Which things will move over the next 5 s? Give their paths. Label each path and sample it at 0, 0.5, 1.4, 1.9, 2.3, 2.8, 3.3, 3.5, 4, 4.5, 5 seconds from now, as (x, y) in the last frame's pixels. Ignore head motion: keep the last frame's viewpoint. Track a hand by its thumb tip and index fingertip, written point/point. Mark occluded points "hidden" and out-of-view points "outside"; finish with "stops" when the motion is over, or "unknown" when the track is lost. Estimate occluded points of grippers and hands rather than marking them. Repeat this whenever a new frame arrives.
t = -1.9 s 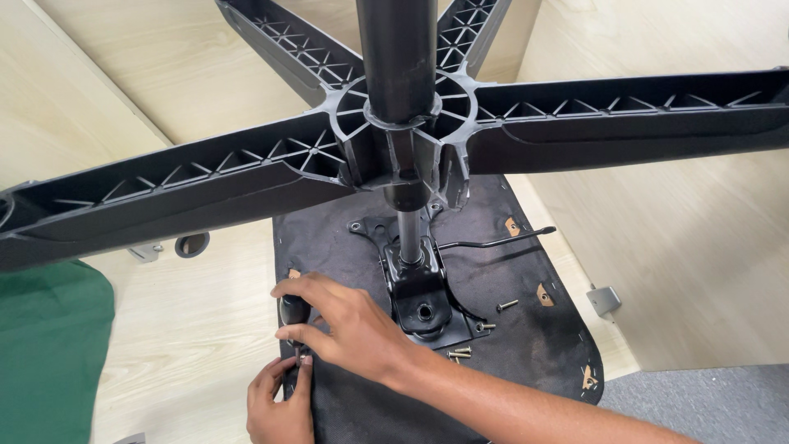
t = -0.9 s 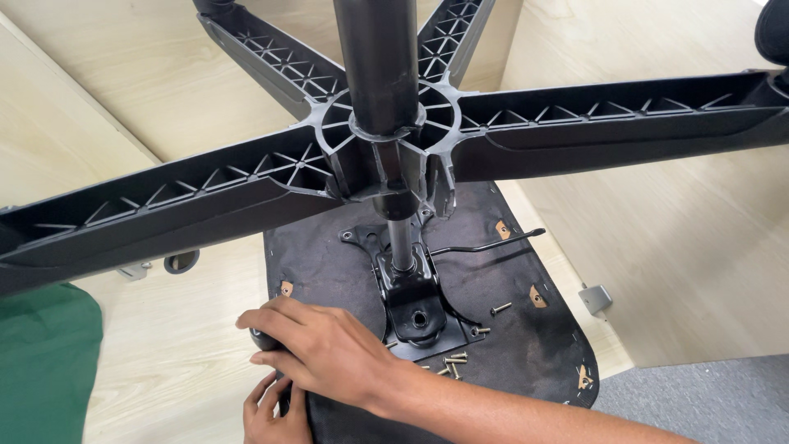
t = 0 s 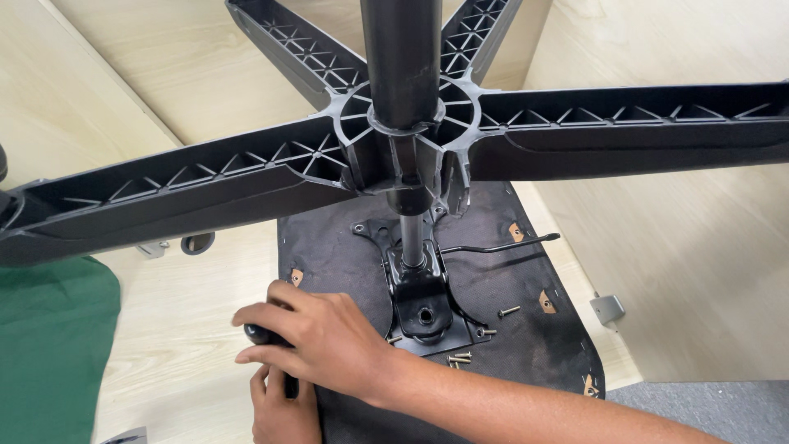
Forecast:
black-handled screwdriver: (264, 335) (271, 322) (273, 321) (274, 315) (271, 323) (276, 309) (274, 322) (263, 330) (268, 329) (270, 324) (258, 327)
left hand: (311, 367)/(280, 353) (308, 363)/(293, 358) (309, 361)/(291, 358) (309, 360)/(296, 358) (310, 361)/(292, 357) (308, 359)/(296, 358) (307, 358)/(296, 357) (307, 359)/(294, 357) (307, 360)/(293, 359) (306, 358)/(293, 356) (309, 360)/(287, 354)
right hand: (241, 363)/(244, 322) (259, 338)/(233, 295) (256, 331)/(233, 317) (264, 334)/(253, 303) (260, 341)/(247, 314) (258, 322)/(249, 290) (260, 335)/(255, 316) (252, 324)/(239, 303) (247, 348)/(241, 316) (255, 341)/(252, 313) (242, 347)/(234, 316)

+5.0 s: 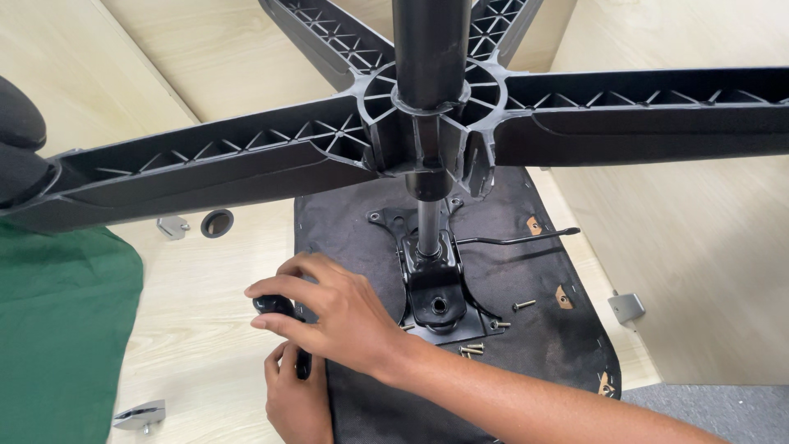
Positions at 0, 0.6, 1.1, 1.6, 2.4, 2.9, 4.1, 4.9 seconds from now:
right hand: (261, 326)/(254, 297) (277, 310)/(262, 274) (260, 315)/(252, 285) (260, 323)/(263, 295) (253, 331)/(248, 304) (271, 322)/(245, 284) (255, 324)/(246, 294) (256, 342)/(244, 302)

